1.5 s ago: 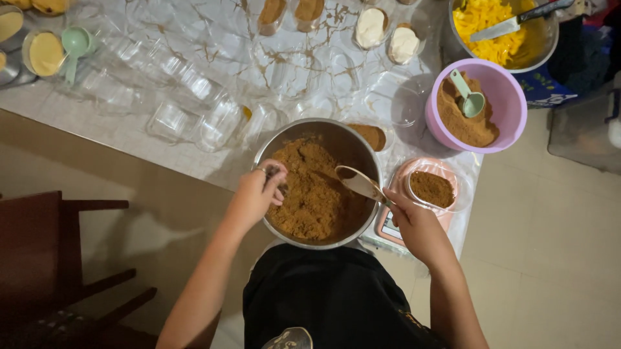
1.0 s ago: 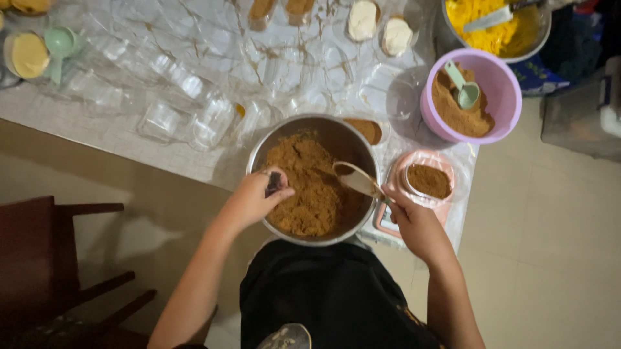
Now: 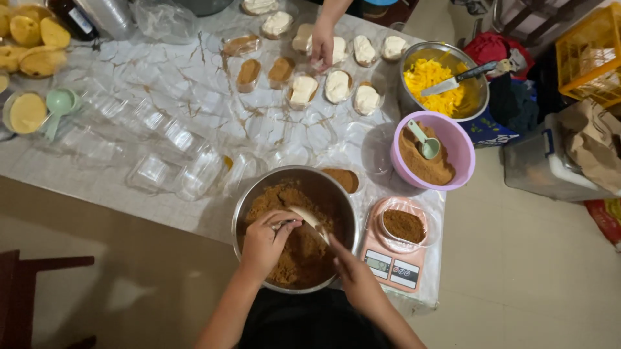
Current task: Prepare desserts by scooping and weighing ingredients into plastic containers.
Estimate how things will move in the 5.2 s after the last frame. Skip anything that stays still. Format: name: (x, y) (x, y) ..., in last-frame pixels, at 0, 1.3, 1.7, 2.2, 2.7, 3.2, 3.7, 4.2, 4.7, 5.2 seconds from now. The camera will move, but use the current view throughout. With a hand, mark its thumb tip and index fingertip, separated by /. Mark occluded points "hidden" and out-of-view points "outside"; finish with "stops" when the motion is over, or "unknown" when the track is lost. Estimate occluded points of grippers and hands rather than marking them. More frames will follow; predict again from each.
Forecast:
cream plastic rice paddle: (312, 224) (331, 232) (332, 230) (328, 228) (330, 228) (324, 234) (316, 239) (334, 231) (338, 231) (320, 217)
metal spoons: (281, 225) (254, 231) (219, 226) (165, 235) (202, 226) (265, 219) (270, 224) (177, 229) (218, 210) (216, 211)
left hand: (296, 224)/(297, 218) (255, 226)/(258, 222) (214, 225)/(218, 221) (145, 242)/(151, 239) (186, 227)/(188, 221) (265, 210)/(265, 206) (274, 215)/(271, 210) (167, 225)/(171, 222) (215, 208)/(216, 211) (256, 210)/(246, 195)
right hand: (334, 259)/(331, 234) (359, 259)/(351, 239) (359, 258)/(353, 237) (357, 253)/(349, 236) (359, 256)/(353, 237) (346, 269)/(335, 248) (344, 270)/(335, 251) (354, 260)/(351, 241) (357, 256)/(355, 238) (344, 239)/(341, 221)

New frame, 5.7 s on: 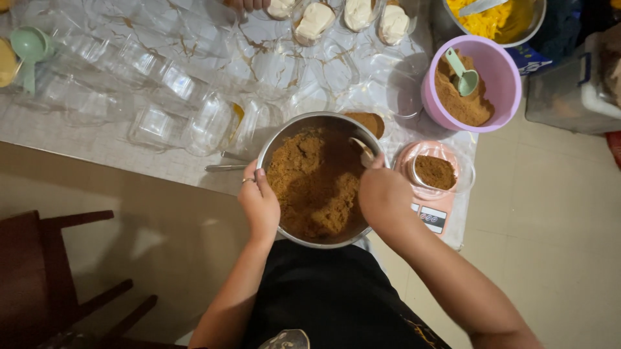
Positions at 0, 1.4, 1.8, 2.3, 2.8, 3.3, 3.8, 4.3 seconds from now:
cream plastic rice paddle: (365, 153) (342, 215) (334, 206) (305, 176) (310, 184) (307, 183) (294, 165) (306, 188)
right hand: (377, 177)/(384, 154) (355, 233)/(344, 215) (344, 226)/(336, 210) (319, 193)/(316, 186) (319, 182)/(319, 178) (317, 186)/(307, 182) (299, 166)/(302, 160) (316, 197)/(311, 187)

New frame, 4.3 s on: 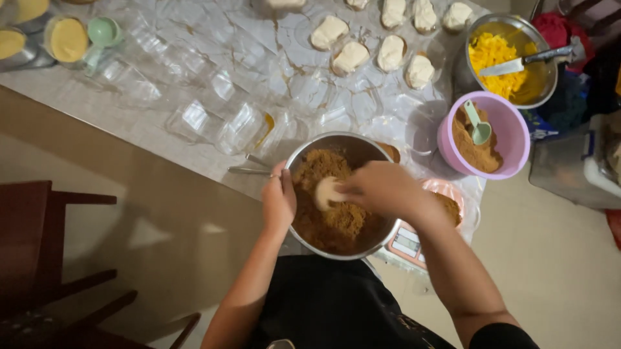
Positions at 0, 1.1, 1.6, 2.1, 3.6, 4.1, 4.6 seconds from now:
cream plastic rice paddle: (331, 192) (318, 208) (348, 213) (383, 210) (360, 178) (353, 190) (334, 208)
right hand: (340, 201)/(335, 192) (327, 206)/(333, 208) (360, 218)/(359, 215) (381, 227)/(380, 219) (367, 184)/(361, 180) (363, 197)/(354, 194) (343, 209)/(343, 210)

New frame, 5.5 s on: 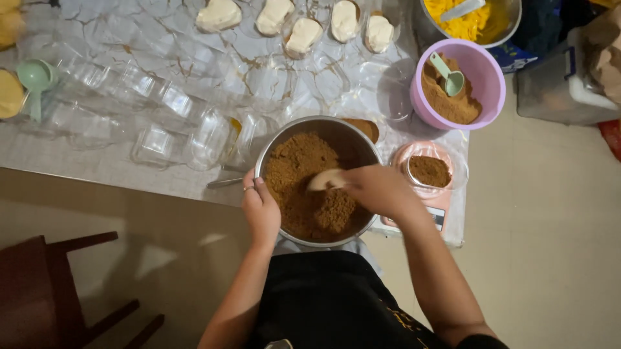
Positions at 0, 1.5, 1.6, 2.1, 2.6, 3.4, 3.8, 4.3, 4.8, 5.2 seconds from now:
cream plastic rice paddle: (331, 180) (343, 202) (340, 205) (348, 174) (327, 155) (324, 172) (323, 204) (329, 182) (303, 169) (310, 195)
right hand: (339, 190)/(340, 185) (347, 204)/(353, 202) (343, 202)/(348, 200) (356, 177)/(357, 170) (338, 162)/(337, 157) (338, 176)/(334, 170) (333, 210)/(333, 204) (338, 188)/(334, 179) (310, 177)/(309, 167) (323, 206)/(314, 196)

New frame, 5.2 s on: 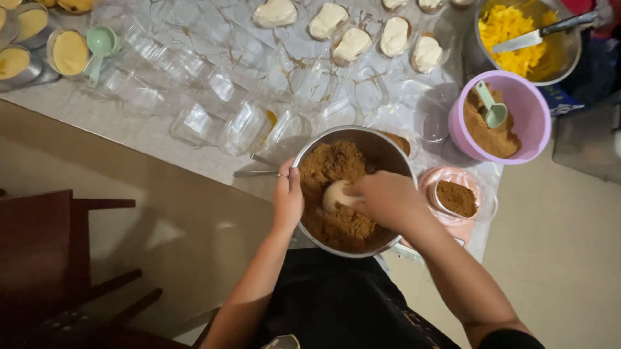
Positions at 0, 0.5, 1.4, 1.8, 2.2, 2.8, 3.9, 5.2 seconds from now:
cream plastic rice paddle: (341, 195) (351, 193) (314, 192) (345, 212) (372, 203) (359, 213) (369, 219) (378, 202)
right hand: (351, 207)/(343, 196) (355, 202)/(356, 194) (331, 203)/(321, 194) (357, 219)/(355, 210) (379, 220)/(374, 203) (364, 224)/(358, 210) (375, 232)/(367, 215) (392, 213)/(384, 199)

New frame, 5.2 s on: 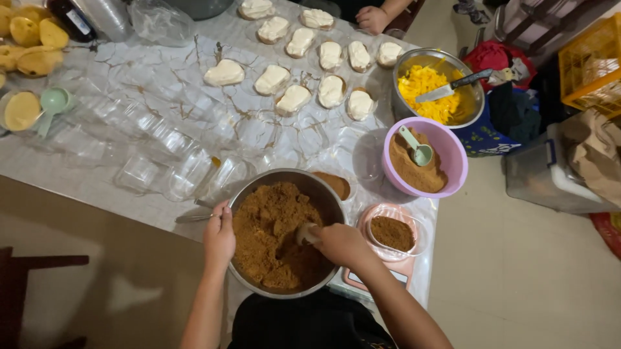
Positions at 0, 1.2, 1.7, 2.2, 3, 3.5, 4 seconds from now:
steel mixing bowl of brown crumbs: (284, 233) (288, 228) (285, 223) (287, 225) (289, 233) (284, 220) (289, 219)
cream plastic rice paddle: (305, 235) (296, 233) (279, 212) (303, 207) (301, 235) (303, 205) (296, 222)
left hand: (226, 209)/(230, 202) (225, 207)/(230, 201) (222, 208)/(227, 201) (232, 198)/(234, 192) (235, 204)/(237, 199) (223, 211)/(225, 204) (225, 208)/(226, 200)
right hand: (318, 245)/(312, 232) (303, 243)/(303, 237) (284, 224)/(284, 218) (311, 207)/(305, 205) (307, 237)/(306, 238) (327, 215)/(331, 211) (315, 230)/(316, 232)

